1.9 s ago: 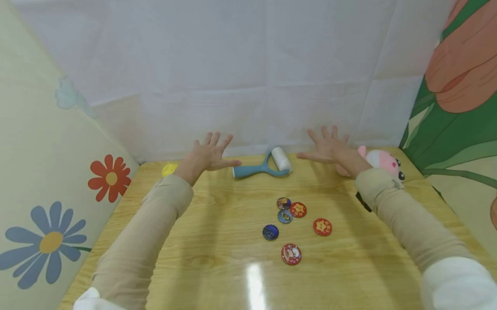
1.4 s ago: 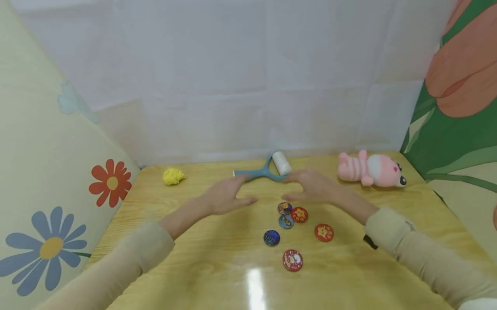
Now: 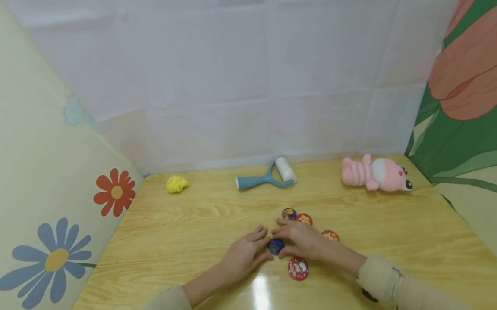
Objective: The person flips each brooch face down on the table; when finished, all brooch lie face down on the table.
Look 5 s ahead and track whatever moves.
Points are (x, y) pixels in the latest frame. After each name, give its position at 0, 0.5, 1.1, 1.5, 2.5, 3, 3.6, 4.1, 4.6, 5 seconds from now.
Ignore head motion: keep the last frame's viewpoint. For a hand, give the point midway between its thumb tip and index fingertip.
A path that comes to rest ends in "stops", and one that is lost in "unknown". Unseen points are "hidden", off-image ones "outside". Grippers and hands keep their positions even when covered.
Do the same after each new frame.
dark blue round brooch: (276, 246) (274, 246) (271, 240) (267, 230) (269, 216) (267, 216) (257, 222) (247, 233) stops
left hand: (256, 244) (255, 242) (254, 238) (250, 230) (253, 217) (251, 218) (240, 223) (231, 232) (232, 231) (242, 226)
right hand: (259, 244) (256, 244) (254, 239) (252, 231) (251, 208) (251, 218) (240, 223) (229, 232) (232, 231) (245, 227)

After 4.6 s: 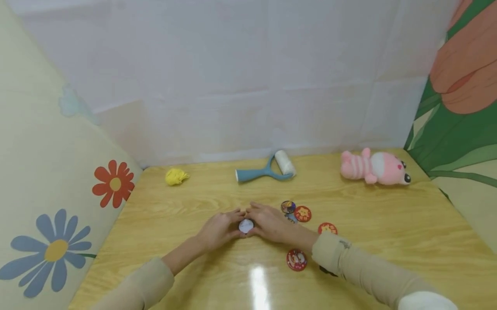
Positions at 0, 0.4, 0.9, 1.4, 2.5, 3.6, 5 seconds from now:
light blue round brooch: (291, 218) (291, 218) (291, 218) (284, 218) (283, 228) (279, 223) (276, 217)
left hand: (231, 224) (242, 219) (265, 227) (266, 228) (266, 226) (265, 222) (261, 217)
right hand: (231, 223) (244, 220) (268, 230) (269, 227) (267, 228) (265, 221) (263, 213)

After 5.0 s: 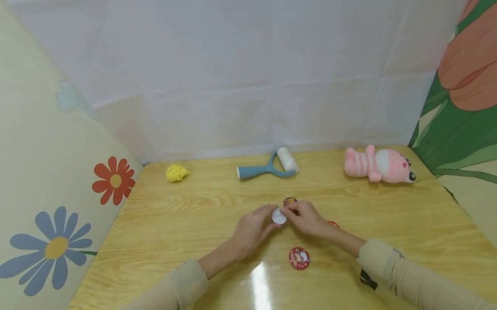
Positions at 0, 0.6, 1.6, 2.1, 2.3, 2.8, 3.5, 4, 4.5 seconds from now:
left hand: (263, 215) (255, 213) (255, 217) (255, 216) (258, 214) (275, 206) (273, 210) stops
right hand: (265, 212) (259, 213) (257, 215) (266, 209) (273, 208) stops

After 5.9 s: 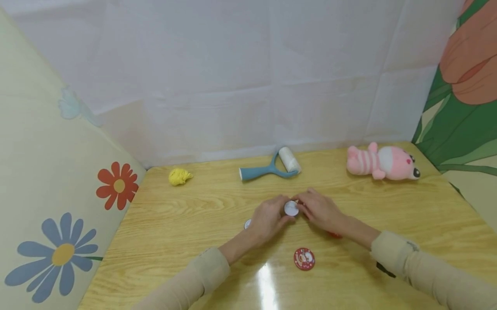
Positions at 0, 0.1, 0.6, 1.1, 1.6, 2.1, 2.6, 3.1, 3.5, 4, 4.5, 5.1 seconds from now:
right hand: (277, 203) (277, 206) (278, 212) (277, 212) (279, 210) (278, 210) (278, 209) (288, 211) (293, 214) (285, 209) stops

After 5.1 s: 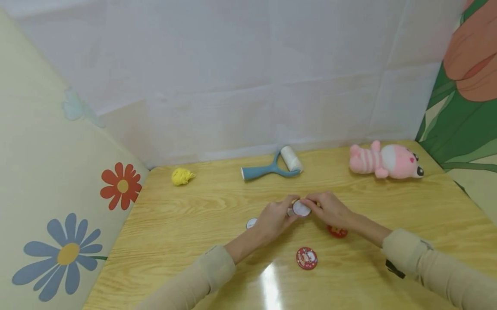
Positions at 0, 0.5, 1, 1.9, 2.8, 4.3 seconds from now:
red brooch with yellow star: (301, 208) (293, 215) (275, 228) (261, 247) hidden (257, 245)
left hand: (284, 206) (278, 215) (260, 231) (247, 247) (271, 238) (285, 249)
right hand: (288, 205) (278, 207) (264, 226) (249, 244) (288, 250) (285, 252)

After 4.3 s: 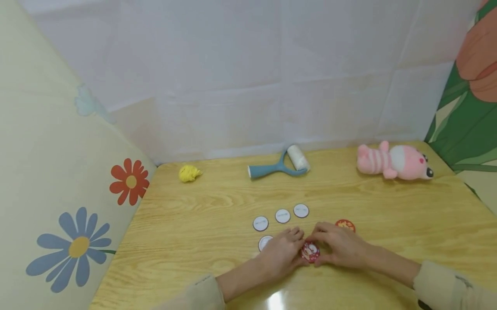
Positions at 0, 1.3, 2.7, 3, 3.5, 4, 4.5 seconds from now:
red and white cartoon brooch: (311, 251) (308, 246) (293, 234) (294, 234) (298, 235) (298, 235) hidden
red brooch with yellow star: (346, 226) (346, 226) (346, 226) (346, 226) (346, 226) (343, 231) (328, 242)
left hand: (291, 248) (289, 240) (276, 232) (275, 231) (284, 231) (286, 231) (292, 239)
right hand: (292, 250) (291, 239) (278, 232) (278, 230) (307, 220) (321, 231) (306, 242)

